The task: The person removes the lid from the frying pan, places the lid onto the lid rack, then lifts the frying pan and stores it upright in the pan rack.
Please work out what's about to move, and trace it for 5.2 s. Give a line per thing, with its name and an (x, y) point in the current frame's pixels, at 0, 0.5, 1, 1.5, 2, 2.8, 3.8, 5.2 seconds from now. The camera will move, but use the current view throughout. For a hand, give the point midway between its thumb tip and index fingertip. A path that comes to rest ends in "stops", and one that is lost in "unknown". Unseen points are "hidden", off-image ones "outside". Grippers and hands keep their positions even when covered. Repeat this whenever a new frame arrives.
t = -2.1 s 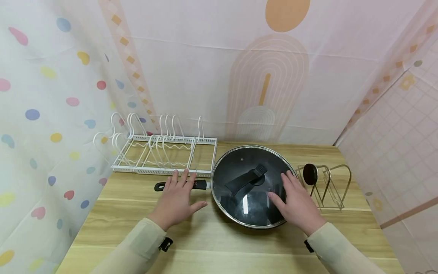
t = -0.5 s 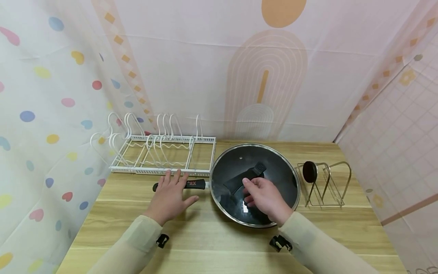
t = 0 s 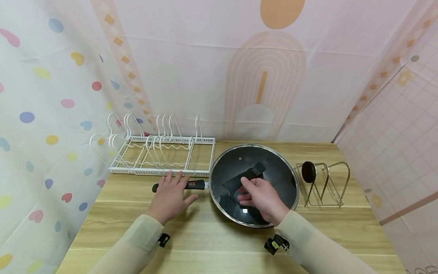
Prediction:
glass lid with black handle: (254, 184) (254, 184) (254, 184) (254, 184) (254, 184) (254, 184) (255, 183) (265, 176)
right hand: (231, 183) (227, 177) (228, 175) (227, 176) (231, 177) (235, 177) (239, 176) (244, 175)

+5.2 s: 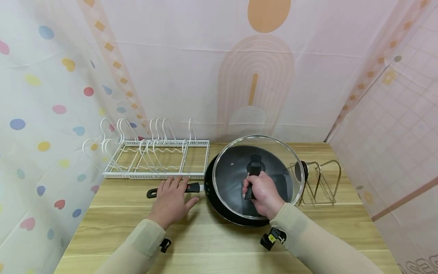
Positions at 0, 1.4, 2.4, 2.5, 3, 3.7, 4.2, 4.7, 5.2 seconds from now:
glass lid with black handle: (258, 176) (278, 165) (295, 163) (296, 163) (304, 163) (319, 161) (328, 159) (340, 157) (349, 156)
left hand: (183, 186) (197, 184) (216, 183) (219, 183) (230, 184) unknown
right hand: (237, 176) (257, 166) (271, 163) (273, 163) (281, 164) (294, 161) (302, 159) (311, 157) (319, 157)

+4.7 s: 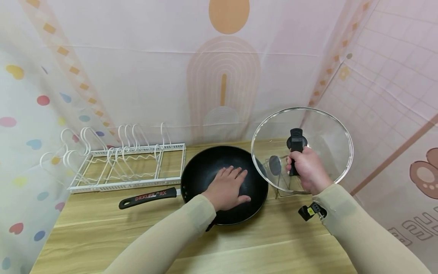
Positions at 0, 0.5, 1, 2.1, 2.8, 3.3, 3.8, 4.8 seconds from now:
glass lid with black handle: (302, 149) (309, 148) (315, 145) (331, 140) (334, 140) (333, 141) (332, 142) (326, 144)
right hand: (278, 152) (285, 151) (290, 148) (301, 145) (303, 147) (302, 149) (300, 150) (296, 154)

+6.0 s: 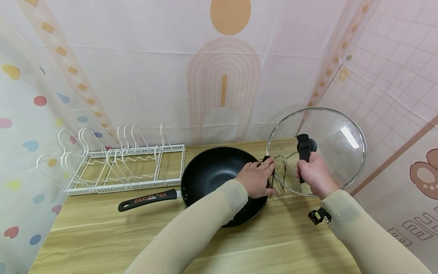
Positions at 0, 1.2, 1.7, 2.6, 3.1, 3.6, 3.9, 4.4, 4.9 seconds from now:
glass lid with black handle: (315, 151) (313, 154) (310, 155) (307, 158) stops
right hand: (288, 162) (284, 166) (281, 168) (278, 170) (277, 173) (276, 172) (276, 171) stops

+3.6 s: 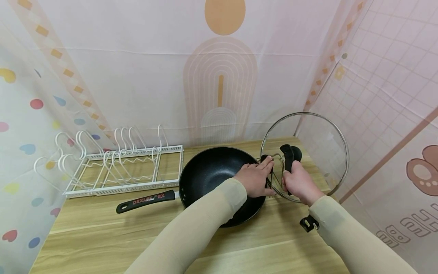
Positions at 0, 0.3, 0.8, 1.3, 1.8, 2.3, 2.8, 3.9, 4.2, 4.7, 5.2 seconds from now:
right hand: (274, 171) (274, 170) (273, 170) (272, 168) (271, 168) (272, 165) (278, 160) (276, 162) (278, 161) (275, 157) (266, 160)

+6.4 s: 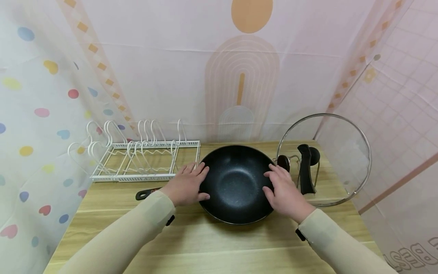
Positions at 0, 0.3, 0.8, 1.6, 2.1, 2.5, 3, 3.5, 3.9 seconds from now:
black frying pan: (238, 185) (238, 185) (238, 185) (238, 185) (238, 185) (238, 184) (237, 181) (236, 176) (234, 173)
left hand: (200, 181) (194, 182) (187, 187) unknown
right hand: (254, 181) (252, 186) (247, 198) (243, 206) (244, 204) (244, 206) (244, 203) (246, 199) (247, 194)

